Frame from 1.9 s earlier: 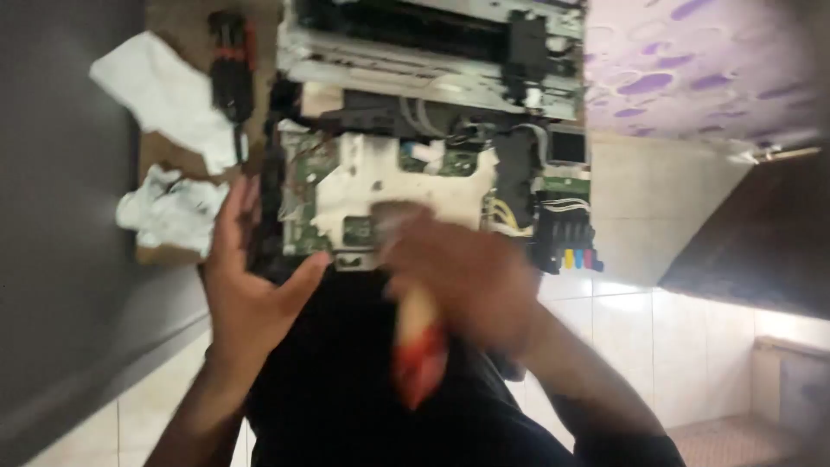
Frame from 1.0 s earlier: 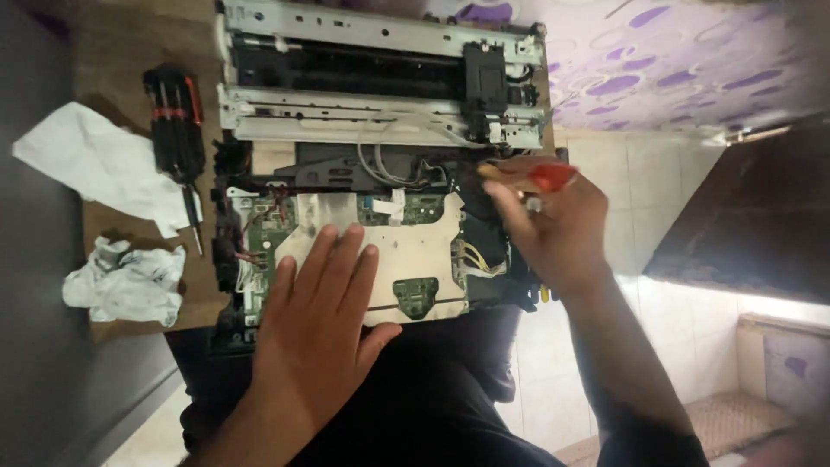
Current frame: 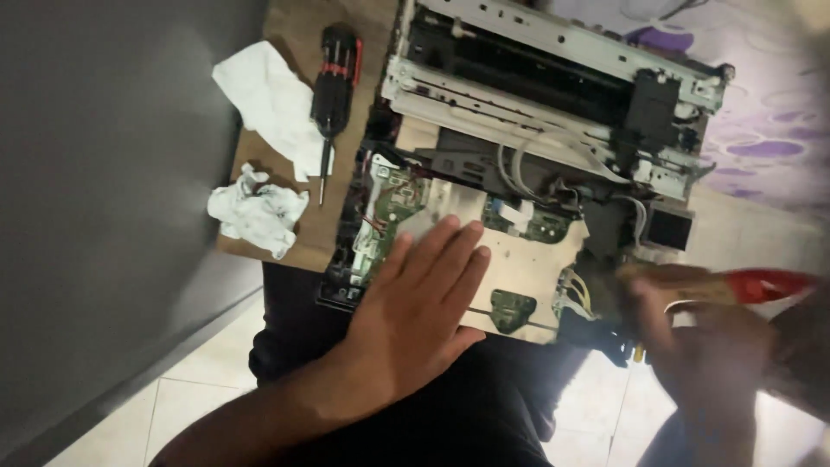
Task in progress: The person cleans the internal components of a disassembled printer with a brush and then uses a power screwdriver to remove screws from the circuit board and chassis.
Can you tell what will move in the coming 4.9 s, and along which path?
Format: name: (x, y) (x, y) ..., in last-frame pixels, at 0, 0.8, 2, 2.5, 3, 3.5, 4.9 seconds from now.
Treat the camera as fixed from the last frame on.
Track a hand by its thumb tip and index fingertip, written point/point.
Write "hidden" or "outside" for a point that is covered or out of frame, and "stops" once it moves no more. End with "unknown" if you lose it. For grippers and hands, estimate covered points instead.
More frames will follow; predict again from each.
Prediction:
paintbrush with red-tipped wooden handle: (694, 288) (538, 54) (729, 128) (522, 56) (539, 95) (786, 188) (746, 114)
black printer carriage: (652, 117) hidden (649, 125) (439, 55) (443, 47) stops
left hand: (480, 338)/(487, 252) (414, 298)/(394, 193) (326, 260)/(337, 201) (322, 257)/(349, 215) (328, 257)/(350, 210) (321, 265)/(342, 225) (309, 262)/(334, 232)
right hand: (635, 284)/(668, 323) (482, 90)/(489, 57) (699, 120)/(676, 101) (494, 44)/(474, 38) (498, 116)/(506, 114) (740, 194)/(734, 179) (728, 131)/(714, 125)

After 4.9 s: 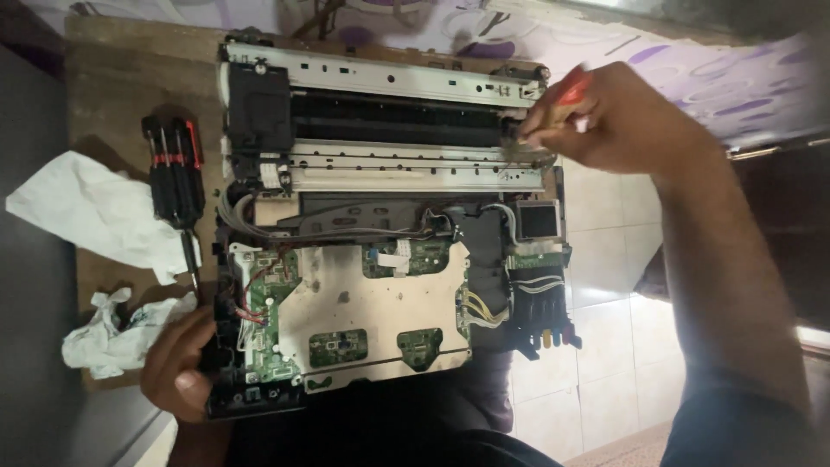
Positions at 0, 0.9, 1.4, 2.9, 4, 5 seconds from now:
paintbrush with red-tipped wooden handle: (545, 117) (502, 97) (546, 92) (427, 10) (639, 98) (104, 202)
left hand: (184, 375)/(216, 322) (187, 375)/(216, 313) (186, 375)/(211, 321) (191, 380)/(225, 318) (185, 366)/(217, 323) (99, 250)/(80, 233)
right hand: (537, 134)/(526, 131) (480, 123)/(478, 118) (528, 109)/(520, 106) (396, 39)/(389, 10) (659, 123)/(662, 85) (578, 290)/(539, 198)

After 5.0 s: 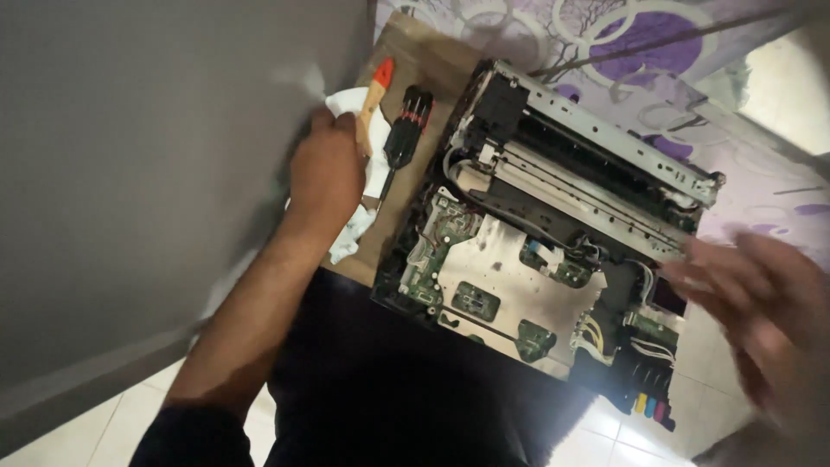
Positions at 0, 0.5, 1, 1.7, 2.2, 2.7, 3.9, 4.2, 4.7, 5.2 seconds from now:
black and red multi-bit screwdriver: (406, 130) (414, 112) (423, 123) (375, 163) (730, 394) outside (761, 311) (784, 321) outside outside
small silver screw: hidden hidden hidden hidden hidden hidden (651, 231) (660, 235) (683, 289) (657, 340)
left hand: (351, 151)/(349, 134) (413, 145)/(399, 122) (413, 146)/(411, 116) (375, 198)/(371, 149) (735, 421)/(744, 362) (597, 360)/(630, 331) (547, 367)/(594, 310) (542, 367)/(590, 309) (648, 320)/(638, 265) (657, 345)/(650, 337)

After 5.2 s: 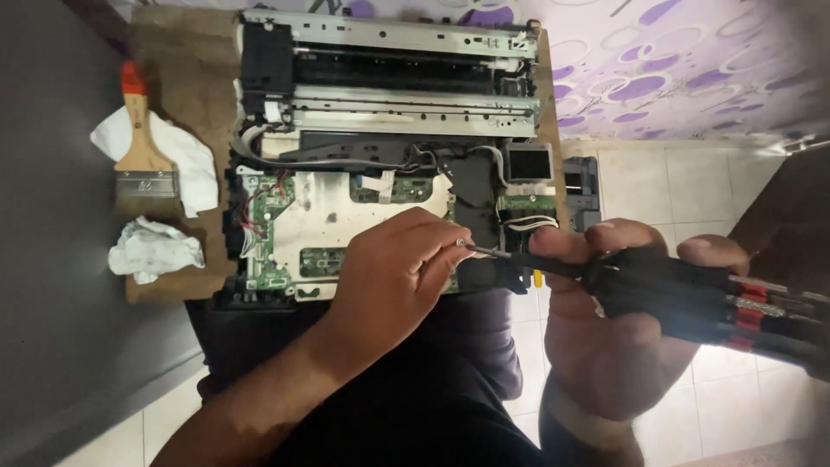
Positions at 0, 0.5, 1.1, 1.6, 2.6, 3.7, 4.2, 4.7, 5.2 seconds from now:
black and red multi-bit screwdriver: (700, 301) (623, 304) (605, 189) (568, 161) (567, 151) (515, 131) (521, 124) (499, 132) (507, 139)
small silver screw: (462, 243) (455, 217) (446, 185) (441, 179) (452, 177) hidden hidden hidden hidden
left hand: (469, 246)/(467, 240) (449, 245)/(446, 242) (452, 230)/(434, 184) (432, 202)/(432, 177) (436, 217)/(448, 179) stops
right hand: (642, 323)/(684, 262) (536, 317)/(600, 257) (541, 198)/(589, 144) (511, 175)/(548, 132) (508, 169)/(537, 128) (461, 160)/(551, 68) (461, 155)/(535, 92) (517, 144)/(492, 71) (472, 173)/(489, 90)

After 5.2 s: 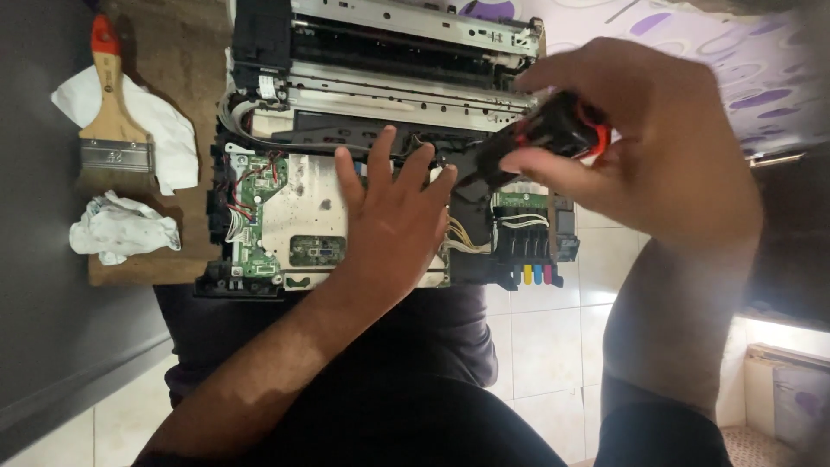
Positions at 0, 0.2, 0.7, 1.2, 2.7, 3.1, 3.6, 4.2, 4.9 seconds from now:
black and red multi-bit screwdriver: (538, 139) (533, 131) (539, 142) (537, 126) (534, 148) (534, 143) (543, 136) (533, 149) (545, 123)
left hand: (443, 209)/(453, 178) (442, 213)/(446, 173) (442, 212)/(447, 175) (445, 214)/(447, 173) (443, 211)/(446, 176) (442, 208)/(447, 176) (445, 211)/(448, 175) (448, 215)/(451, 176) (474, 197)/(468, 165)
right hand: (499, 170)/(525, 87) (528, 164)/(530, 61) (501, 175)/(525, 102) (488, 161)/(535, 73) (488, 189)/(519, 133) (499, 183)/(519, 102) (489, 172)/(532, 112) (522, 169)/(516, 107) (482, 115)/(572, 128)

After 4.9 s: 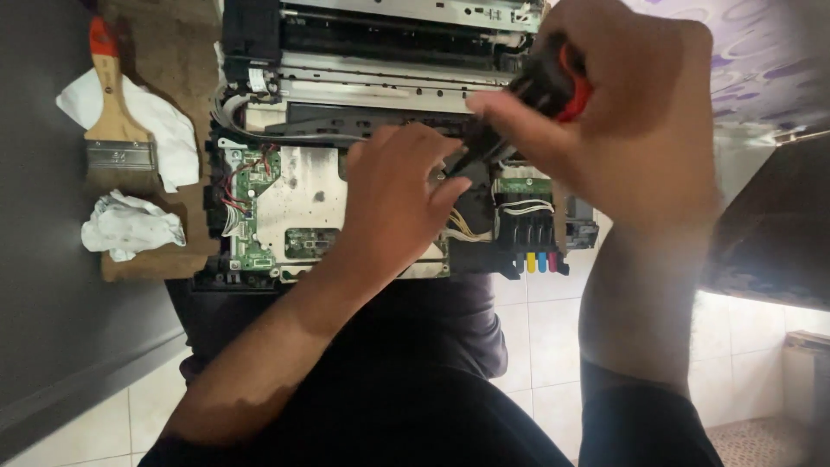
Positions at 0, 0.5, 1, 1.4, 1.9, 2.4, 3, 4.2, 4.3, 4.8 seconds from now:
black and red multi-bit screwdriver: (529, 97) (527, 117) (532, 99) (521, 107) (523, 113) (624, 135) (635, 200) (644, 188) (650, 188) (661, 202)
left hand: (467, 182)/(460, 149) (482, 182)/(469, 162) (485, 185)/(454, 179) (471, 174)/(428, 190) (462, 169)/(432, 193) (519, 183)/(500, 190) (456, 204)/(461, 147) (433, 155)/(447, 153) (425, 150)/(444, 155) (436, 139)/(455, 153)
right hand: (463, 93)/(558, 102) (470, 116)/(560, 109) (476, 125)/(554, 93) (492, 147)/(564, 120) (467, 150)/(534, 106) (539, 193)/(667, 47) (630, 220)/(622, 177) (602, 198)/(643, 163) (606, 196)/(646, 163) (606, 213)/(660, 174)

